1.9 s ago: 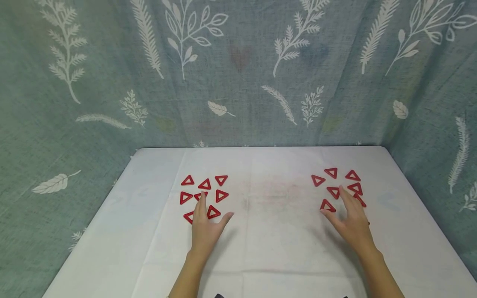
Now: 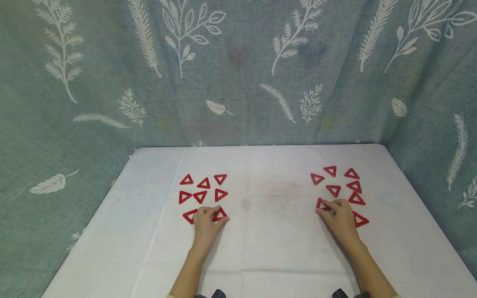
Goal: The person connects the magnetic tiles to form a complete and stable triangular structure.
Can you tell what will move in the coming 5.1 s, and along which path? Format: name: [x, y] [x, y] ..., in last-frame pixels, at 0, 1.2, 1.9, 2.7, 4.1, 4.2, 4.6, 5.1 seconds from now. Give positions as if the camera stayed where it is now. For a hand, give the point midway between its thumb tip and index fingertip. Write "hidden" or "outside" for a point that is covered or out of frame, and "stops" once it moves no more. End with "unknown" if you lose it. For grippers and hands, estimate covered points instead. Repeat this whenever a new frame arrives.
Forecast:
red and yellow triangular magnetic tile: [220, 214] [233, 214] [247, 213] [263, 212] [270, 212] stops
red and yellow triangular magnetic tile: [323, 205] [305, 208] [294, 210] [289, 211] [281, 213] stops
left hand: [215, 212] [228, 212] [244, 211] [259, 210] stops
right hand: [311, 205] [293, 208] [283, 210] [277, 211] [270, 213] stops

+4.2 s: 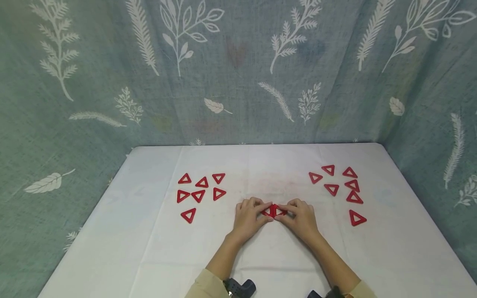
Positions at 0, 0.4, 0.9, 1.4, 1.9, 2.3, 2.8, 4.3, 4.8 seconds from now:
red and yellow triangular magnetic tile: [356, 218] [356, 218] [356, 218] [356, 218] [356, 218] [356, 218] [356, 218] [341, 218] [331, 216]
right hand: [268, 211] [269, 212] [269, 212] [283, 211] [305, 209] [325, 210] [338, 213] [327, 216] [317, 216]

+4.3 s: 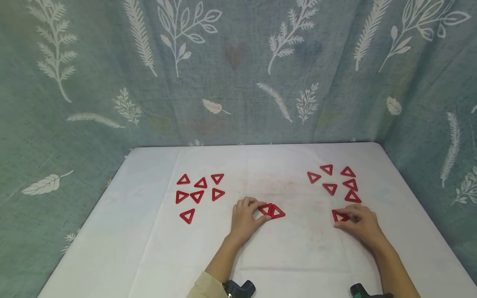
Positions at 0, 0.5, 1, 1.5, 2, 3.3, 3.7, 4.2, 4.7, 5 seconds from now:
red and yellow triangular magnetic tile: [340, 217] [330, 215] [314, 214] [302, 213] [293, 211] hidden [285, 211] [284, 210] [281, 205] [281, 206]
right hand: [326, 215] [316, 215] [301, 215] [288, 213] [280, 212] unknown

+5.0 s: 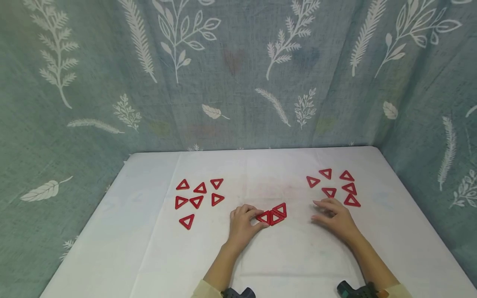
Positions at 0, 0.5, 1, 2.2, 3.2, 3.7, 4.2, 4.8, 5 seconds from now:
red and yellow triangular magnetic tile: [329, 192] [329, 192] [329, 192] [320, 198] [307, 210] [301, 215] [294, 219] [287, 222] [286, 222]
right hand: [303, 209] [319, 197] [323, 191] [312, 196] [298, 208] [291, 213] [284, 217] [278, 220] [277, 221]

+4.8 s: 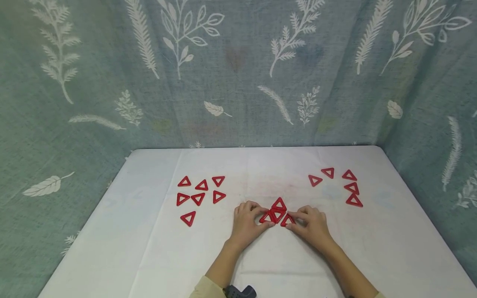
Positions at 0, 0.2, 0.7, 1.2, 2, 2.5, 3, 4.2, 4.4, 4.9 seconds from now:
red and yellow triangular magnetic tile: [268, 219] [268, 218] [269, 220] [271, 226] [275, 235] [276, 234] [273, 233] stops
red and yellow triangular magnetic tile: [279, 205] [279, 205] [278, 206] [275, 209] [269, 215] [269, 214] [269, 213] [271, 215] stops
right hand: [279, 219] [278, 219] [278, 219] [278, 221] [281, 223] [282, 221] [280, 220] [273, 220] stops

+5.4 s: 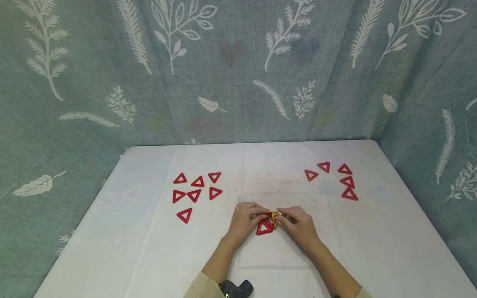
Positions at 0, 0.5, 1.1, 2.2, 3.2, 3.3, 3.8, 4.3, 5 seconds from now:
red and yellow triangular magnetic tile: [264, 228] [261, 226] [262, 221] [266, 217] [271, 219] stops
right hand: [268, 214] [266, 218] [268, 217] [268, 220] [268, 224] [268, 224] [267, 220] stops

